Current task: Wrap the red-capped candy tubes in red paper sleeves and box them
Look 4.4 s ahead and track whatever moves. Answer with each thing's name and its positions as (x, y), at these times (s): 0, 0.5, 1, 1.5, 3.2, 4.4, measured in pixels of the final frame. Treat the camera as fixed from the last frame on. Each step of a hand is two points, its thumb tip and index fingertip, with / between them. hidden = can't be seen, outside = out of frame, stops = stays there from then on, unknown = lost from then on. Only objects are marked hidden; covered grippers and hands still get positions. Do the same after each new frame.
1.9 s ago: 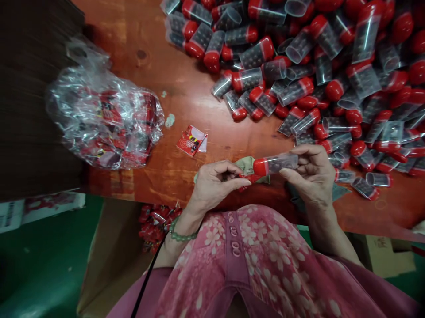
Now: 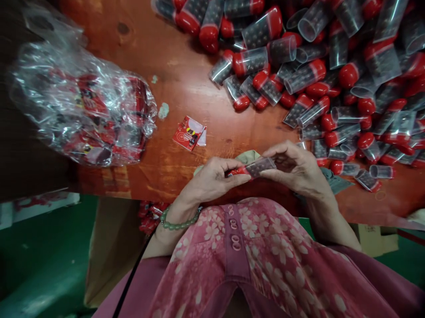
red-capped candy tube: (256, 169) (252, 147) (219, 150) (213, 151) hidden hidden
red printed sleeve: (238, 171) (225, 144) (188, 136) (179, 136) hidden hidden
left hand: (251, 179)/(249, 180) (200, 165)/(218, 141) (204, 147)/(216, 142) (192, 144)/(205, 138) (121, 217)/(81, 223) (186, 134)/(193, 136)
right hand: (260, 173)/(265, 159) (258, 151)/(269, 140) (226, 157)/(228, 153) (218, 160)/(222, 153) (201, 137)/(191, 132) (222, 99)/(213, 80)

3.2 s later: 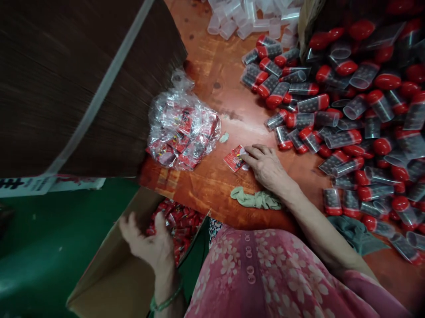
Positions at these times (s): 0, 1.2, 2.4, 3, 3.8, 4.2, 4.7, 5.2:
red-capped candy tube: (284, 138) hidden (277, 163) (269, 177) (267, 189) (263, 194) (256, 188) (254, 176)
red printed sleeve: (236, 158) (240, 154) (237, 156) (246, 178) (250, 190) (247, 195) (241, 189) (234, 171)
left hand: (166, 213)/(138, 209) (239, 158)/(241, 161) (240, 166)/(239, 168) (250, 181)/(245, 185) (256, 192)/(254, 192) (257, 199)/(256, 195) (250, 186)/(248, 193) (229, 174)/(242, 169)
right hand: (249, 163)/(240, 157) (275, 140)/(271, 126) (279, 170)/(276, 161) (278, 183)/(267, 175) (272, 192)/(264, 188) (268, 196)/(258, 195) (259, 189)/(253, 183) (257, 179)/(254, 173)

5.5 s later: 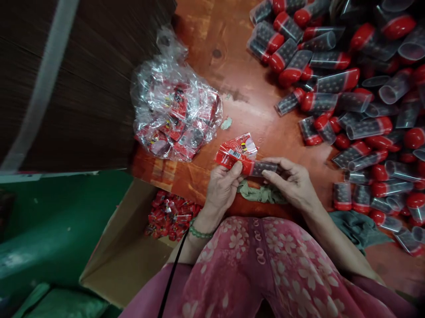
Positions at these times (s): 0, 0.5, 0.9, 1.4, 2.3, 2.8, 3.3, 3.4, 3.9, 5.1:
red-capped candy tube: (259, 168) (260, 163) (260, 162) (254, 165) (256, 167) (247, 163) (234, 176) (207, 188) hidden hidden
red printed sleeve: (234, 160) (236, 154) (238, 151) (229, 159) (244, 157) (243, 161) (237, 176) (209, 187) hidden hidden
red printed sleeve: (242, 145) (242, 145) (242, 145) (242, 145) (242, 145) (242, 145) (242, 145) (242, 145) (240, 149) (250, 142)
left hand: (244, 162)/(245, 163) (249, 161)/(249, 163) (246, 159)/(250, 168) (249, 158)/(252, 154) (257, 168)/(257, 163) (256, 170)/(265, 172) (239, 183)/(252, 183) (215, 192)/(227, 189) (175, 206)/(155, 197) (245, 153)/(247, 143)
right hand: (262, 172)/(259, 164) (263, 169)/(262, 160) (260, 164)/(262, 159) (254, 172)/(255, 165) (256, 179)/(256, 167) (254, 183)/(262, 174) (241, 198)/(247, 190) (237, 200)/(239, 190) (253, 157)/(249, 156) (251, 150)/(246, 147)

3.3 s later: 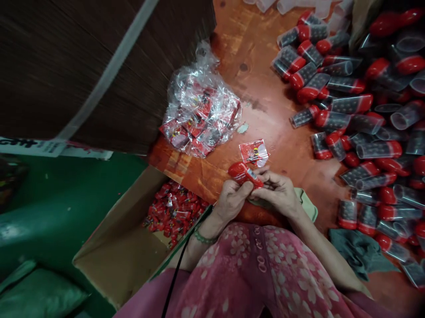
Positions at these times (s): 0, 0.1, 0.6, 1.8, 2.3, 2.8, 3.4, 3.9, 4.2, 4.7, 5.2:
red-capped candy tube: (246, 175) (219, 182) hidden hidden hidden hidden hidden hidden hidden hidden hidden
red-capped candy tube: (337, 147) (337, 147) (337, 147) (337, 147) (337, 147) (332, 147) (304, 157) (296, 178) (283, 186) (280, 189) (286, 191)
red printed sleeve: (248, 176) (221, 182) hidden hidden hidden hidden hidden hidden hidden hidden hidden
red printed sleeve: (253, 151) (253, 151) (252, 151) (260, 147) (257, 145) (258, 148) (258, 148) (264, 168) (268, 180) (266, 184) (263, 189)
left hand: (251, 181)/(261, 185) (227, 187)/(236, 187) (185, 197)/(168, 185) (256, 157)/(260, 148) (253, 155)/(258, 154) (259, 154)/(256, 159) (254, 154)/(253, 156) (271, 178)/(266, 178) (274, 188)/(267, 189) (270, 190)/(262, 190) (276, 195)/(273, 188)
right hand: (251, 195)/(256, 191) (247, 198)/(248, 189) (263, 161)/(259, 161) (262, 155)/(257, 152) (294, 149)/(292, 144) (327, 150)/(326, 141) (300, 162)/(289, 153) (296, 184)/(282, 171) (286, 192)/(272, 181) (278, 193)/(267, 188) (281, 195)/(267, 185)

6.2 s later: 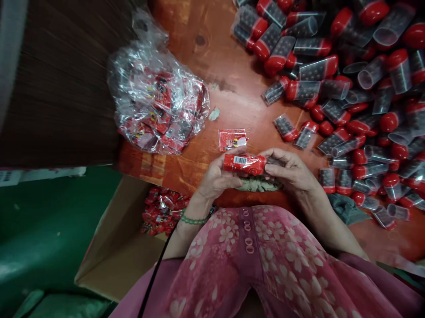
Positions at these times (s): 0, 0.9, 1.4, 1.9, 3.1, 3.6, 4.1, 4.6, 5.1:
red-capped candy tube: (264, 165) (244, 157) (238, 154) (230, 163) hidden hidden hidden hidden hidden
red-capped candy tube: (286, 127) (286, 127) (286, 127) (286, 127) (286, 127) (277, 125) (301, 126) (251, 138) (266, 133)
red printed sleeve: (243, 164) (221, 144) (223, 151) (230, 162) hidden hidden hidden hidden hidden
red printed sleeve: (232, 140) (232, 140) (232, 140) (232, 140) (238, 135) (232, 134) (231, 135) (231, 136) (232, 153)
left hand: (246, 183)/(248, 154) (241, 149)/(242, 147) (238, 153)/(244, 142) (245, 167)/(257, 164) (232, 150)/(242, 140) (239, 145)/(238, 147) (233, 141)/(234, 148) (233, 149)/(233, 152) (235, 156)/(233, 159)
right hand: (264, 169)/(257, 161) (247, 165)/(247, 154) (246, 160)/(246, 154) (242, 174)/(252, 167) (241, 149)/(241, 150) (273, 129)/(275, 122) (305, 133)/(301, 116) (265, 146)/(265, 132) (261, 140)/(259, 132)

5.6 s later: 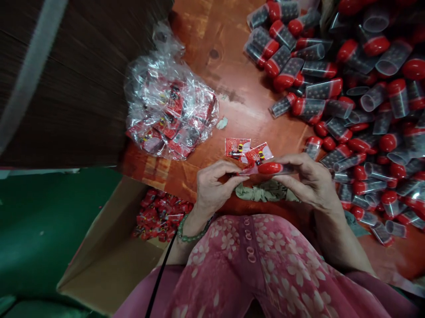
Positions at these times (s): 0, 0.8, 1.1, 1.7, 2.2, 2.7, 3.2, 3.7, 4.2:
red-capped candy tube: (276, 169) (266, 184) (266, 186) (256, 188) (253, 196) (257, 205) (251, 190) (249, 182) (248, 175)
red printed sleeve: (246, 171) (243, 184) (244, 186) (244, 189) (240, 198) (245, 214) (227, 191) (226, 170) (224, 162)
left hand: (249, 176)/(243, 176) (251, 187)/(247, 187) (251, 190)/(249, 190) (256, 194)/(249, 198) (249, 198)/(248, 199) (252, 204)/(249, 208) (241, 192)/(243, 183) (240, 177)/(237, 174) (238, 170)/(241, 166)
right hand: (275, 177)/(270, 163) (269, 187)/(255, 185) (265, 190)/(253, 188) (259, 195)/(251, 190) (254, 203)/(251, 197) (256, 211)/(251, 203) (254, 195)/(249, 175) (249, 188)/(245, 176) (245, 183)/(241, 173)

